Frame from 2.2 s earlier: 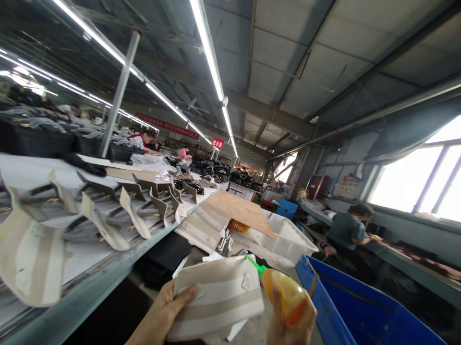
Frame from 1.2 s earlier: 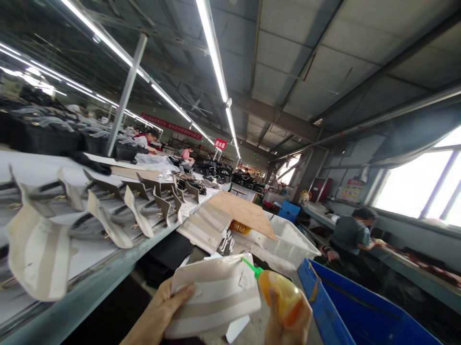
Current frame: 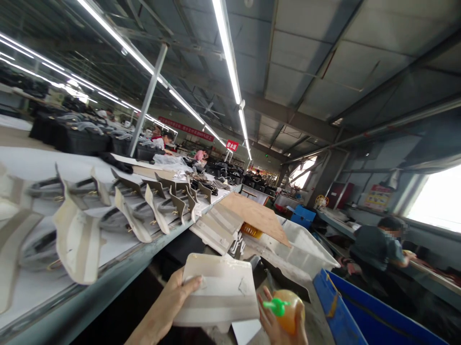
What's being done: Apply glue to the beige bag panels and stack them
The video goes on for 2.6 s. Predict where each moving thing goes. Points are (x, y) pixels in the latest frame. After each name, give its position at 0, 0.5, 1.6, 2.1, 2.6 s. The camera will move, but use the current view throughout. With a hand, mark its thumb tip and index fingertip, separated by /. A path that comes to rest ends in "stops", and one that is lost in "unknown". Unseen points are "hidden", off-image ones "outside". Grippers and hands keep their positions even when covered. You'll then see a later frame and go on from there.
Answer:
glue bottle with green nozzle: (286, 310) (244, 291) (284, 275) (301, 274) (325, 272)
beige striped bag panel: (218, 288) (207, 280) (211, 244) stops
beige striped bag panel: hidden (273, 272) (273, 272) (273, 272) (276, 260)
left hand: (203, 273)/(205, 266) (194, 268)/(194, 257) (190, 270)/(186, 261) (196, 271)/(192, 266) (218, 274)/(229, 288)
right hand: (299, 299)/(273, 292) (250, 279)/(240, 276) (288, 272)/(282, 270) unknown

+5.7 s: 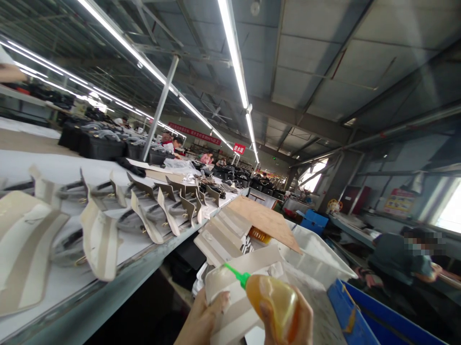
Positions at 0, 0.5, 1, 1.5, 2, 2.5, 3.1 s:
glue bottle with green nozzle: (272, 300) (282, 298) (283, 302) (290, 297) (305, 291) (308, 297) (306, 304)
beige striped bag panel: (238, 295) (239, 295) (241, 298) (242, 297) (244, 296) (245, 300) (244, 305)
right hand: (269, 290)/(290, 288) (274, 292)/(296, 291) (275, 293)/(297, 292) (286, 287)/(308, 289) (291, 285)/(317, 289) (298, 284)/(323, 290) (300, 293)/(324, 299)

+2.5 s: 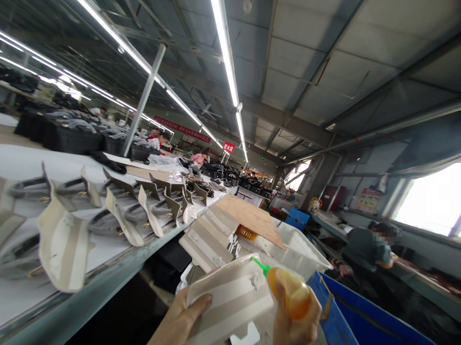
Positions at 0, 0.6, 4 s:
glue bottle with green nozzle: (290, 291) (287, 298) (281, 278)
beige striped bag panel: (229, 298) (230, 303) (194, 278)
left hand: (215, 290)/(219, 278) (215, 290)/(216, 288) (186, 285)/(183, 266)
right hand: (280, 280)/(303, 283) (282, 288)/(304, 291) (290, 272)/(280, 269)

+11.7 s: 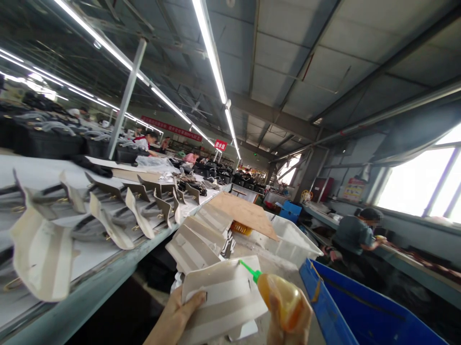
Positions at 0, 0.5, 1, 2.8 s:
glue bottle with green nozzle: (280, 299) (287, 294) (279, 301) (311, 321)
beige striped bag panel: (223, 298) (221, 295) (221, 297) (229, 314)
right hand: (276, 286)/(295, 285) (276, 291)/(297, 292) (272, 288)/(292, 288) (315, 320)/(317, 313)

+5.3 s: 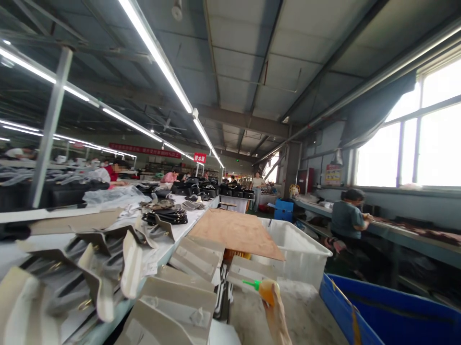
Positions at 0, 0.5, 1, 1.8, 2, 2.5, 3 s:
glue bottle with green nozzle: (267, 290) (281, 291) outside outside outside outside outside
beige striped bag panel: (246, 275) (251, 283) (252, 280) stops
right hand: (274, 285)/(271, 283) (288, 285)/(282, 284) outside unknown

